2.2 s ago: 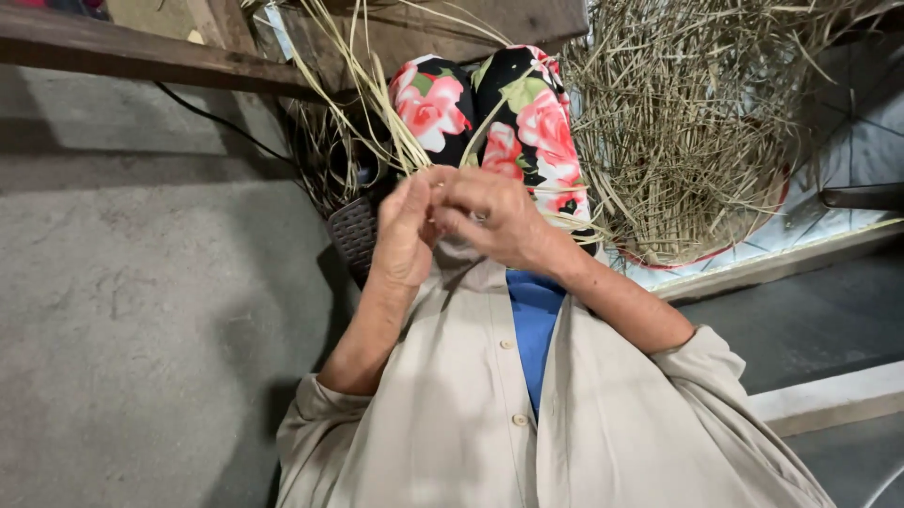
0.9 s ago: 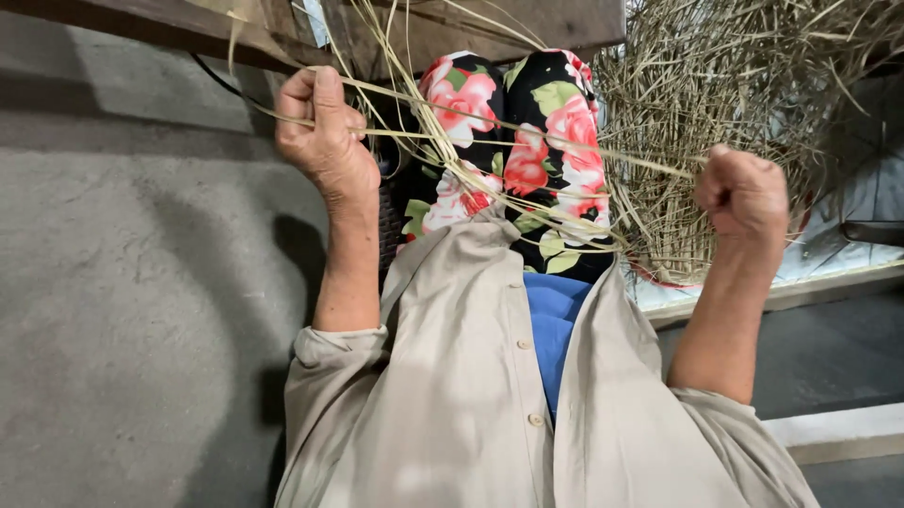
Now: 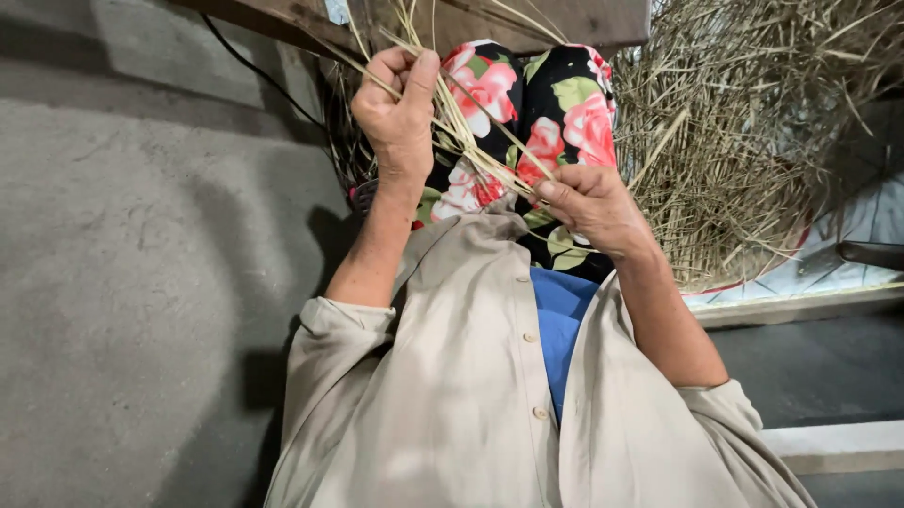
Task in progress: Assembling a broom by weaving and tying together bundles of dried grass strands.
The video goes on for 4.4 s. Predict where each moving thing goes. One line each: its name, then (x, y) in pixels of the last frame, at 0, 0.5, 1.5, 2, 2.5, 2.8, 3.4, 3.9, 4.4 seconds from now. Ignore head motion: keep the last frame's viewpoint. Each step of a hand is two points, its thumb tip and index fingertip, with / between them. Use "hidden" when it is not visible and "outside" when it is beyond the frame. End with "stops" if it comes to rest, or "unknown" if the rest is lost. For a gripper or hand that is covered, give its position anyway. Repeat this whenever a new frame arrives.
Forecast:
single dried grass strand: (487, 116) (468, 123) (460, 138) (499, 154) (505, 120) (499, 136) (496, 135) (514, 113) hidden
left hand: (431, 59)/(424, 57) (296, 28)/(293, 36) (384, 91)/(380, 114) (507, 178)/(497, 152) (442, 138)/(443, 142) (460, 141)/(456, 147) (459, 149)/(459, 147) (458, 149)/(454, 151) (452, 155)/(450, 155)
right hand: (539, 183)/(534, 204) (606, 191)/(597, 187) (533, 187)/(528, 186) (504, 156)/(504, 159) (589, 81)/(603, 93) (503, 156)/(506, 144) (471, 174)/(471, 165) (477, 155)/(466, 153) (471, 153)/(475, 147)

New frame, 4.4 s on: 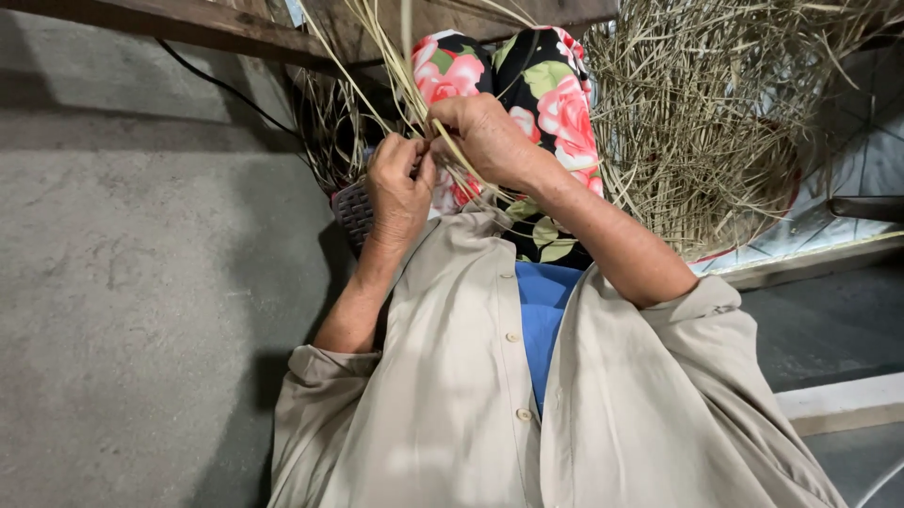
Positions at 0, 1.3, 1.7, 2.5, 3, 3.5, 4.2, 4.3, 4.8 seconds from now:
braided bundle of dried grass: (429, 141) (434, 145) (437, 147) (454, 160) (455, 156) (462, 168) (456, 157) (454, 157) (463, 152)
left hand: (425, 155)/(423, 156) (434, 151)/(436, 153) (442, 158)/(439, 156) (450, 149)/(442, 154) (451, 147)/(441, 157) (315, 75)/(320, 82) (445, 146)/(426, 156) (445, 145)/(426, 157) (448, 146)/(431, 164)
right hand: (445, 151)/(447, 146) (439, 150)/(434, 148) (451, 142)/(466, 149) (591, 96)/(600, 80) (455, 197)/(471, 132) (491, 185)/(484, 188) (607, 146)/(632, 169) (623, 134)/(645, 147) (514, 7)/outside

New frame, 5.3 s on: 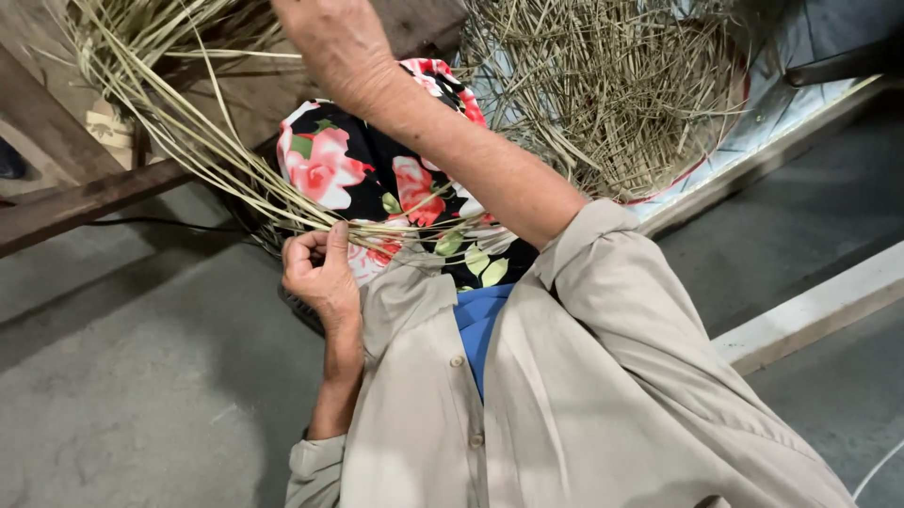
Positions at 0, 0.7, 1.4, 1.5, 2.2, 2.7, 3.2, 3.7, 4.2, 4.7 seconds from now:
braided bundle of dried grass: (353, 229) (345, 238) (341, 251) stops
single dried grass strand: (254, 54) (301, 56) (360, 131) (364, 136) (321, 142) (369, 232) (413, 149) (362, 246) (332, 177) (328, 196)
left hand: (338, 223)/(331, 244) (336, 226)/(328, 249) (270, 254)/(287, 267) (255, 231)/(269, 223) (344, 248)/(346, 213) (338, 256)/(339, 259) (226, 291)/(235, 294) (354, 269)/(363, 271) (80, 385)/(100, 353) (377, 221)/(373, 211)
right hand: (323, 15)/(289, 3) (365, 54)/(352, 45) (274, 158)/(272, 161) (274, 174)/(274, 169) (376, 228)/(369, 226) (389, 236)/(383, 244) (631, 5)/(615, 24) (368, 252)/(353, 248) (485, 102)/(475, 104) (389, 221)/(381, 221)

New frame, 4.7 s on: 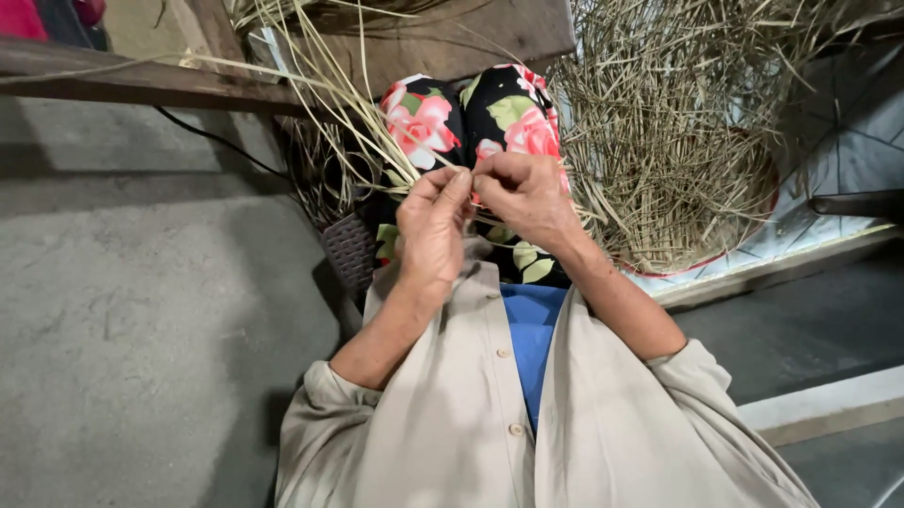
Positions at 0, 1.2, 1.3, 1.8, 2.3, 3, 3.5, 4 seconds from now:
single dried grass strand: (424, 148) (434, 147) (431, 146) (456, 204) (451, 181) (452, 132) (465, 158) (475, 158)
left hand: (466, 176)/(462, 170) (293, 191)/(287, 194) (263, 182)/(256, 189) (459, 219)/(452, 222) (427, 211)/(436, 216) (278, 54)/(286, 70) (456, 121)/(452, 139) (428, 111)/(427, 127)
right hand: (477, 179)/(469, 177) (573, 114)/(557, 116) (586, 110)/(578, 113) (471, 212)/(460, 199) (493, 185)/(505, 190) (641, 207)/(638, 210) (490, 192)/(482, 178) (574, 211)/(567, 216)

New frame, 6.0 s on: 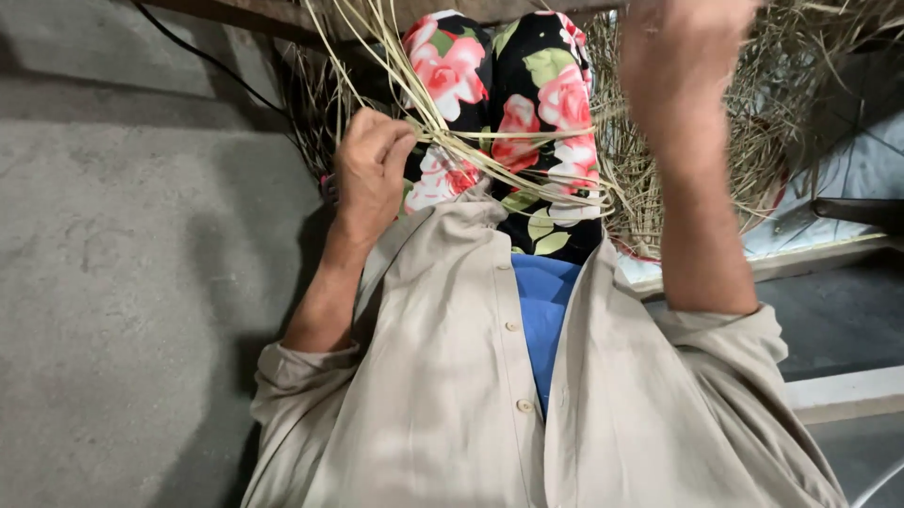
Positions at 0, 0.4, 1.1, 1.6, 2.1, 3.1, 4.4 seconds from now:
braided bundle of dried grass: (436, 135) (442, 140) (446, 142) (441, 141) (443, 140) (450, 161) (437, 152)
single dried grass strand: (494, 135) (545, 135) hidden hidden hidden hidden hidden
left hand: (416, 132)/(417, 136) (428, 138)/(428, 128) (438, 138)/(438, 145) (428, 149)/(432, 151) (438, 147)/(435, 151) (443, 150)/(433, 157) (430, 153)/(435, 159)
right hand: (625, 11)/(618, 2) (454, 156)/(452, 146) (456, 126)/(451, 127) (444, 149)/(454, 127) (449, 159)/(455, 150) (464, 191)/(469, 197) (440, 147)/(442, 143)

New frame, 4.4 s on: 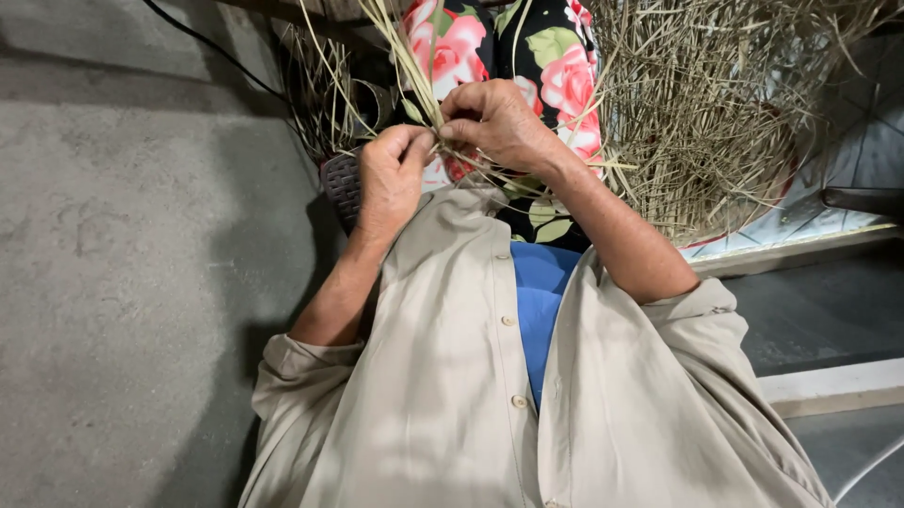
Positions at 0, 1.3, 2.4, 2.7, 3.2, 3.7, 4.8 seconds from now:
braided bundle of dried grass: (436, 137) (426, 138) (413, 135) (422, 138) (422, 140) (425, 136) (443, 142)
left hand: (430, 138)/(435, 145) (418, 138)/(408, 141) (412, 145)/(413, 156) (418, 143)/(418, 149) (419, 148)/(416, 147) (420, 142)/(418, 140) (430, 140)/(427, 146)
right hand: (441, 132)/(442, 128) (428, 136)/(430, 137) (419, 134)/(420, 137) (425, 136)/(426, 136) (426, 130)/(428, 134) (432, 125)/(420, 123) (632, 97)/(626, 101)

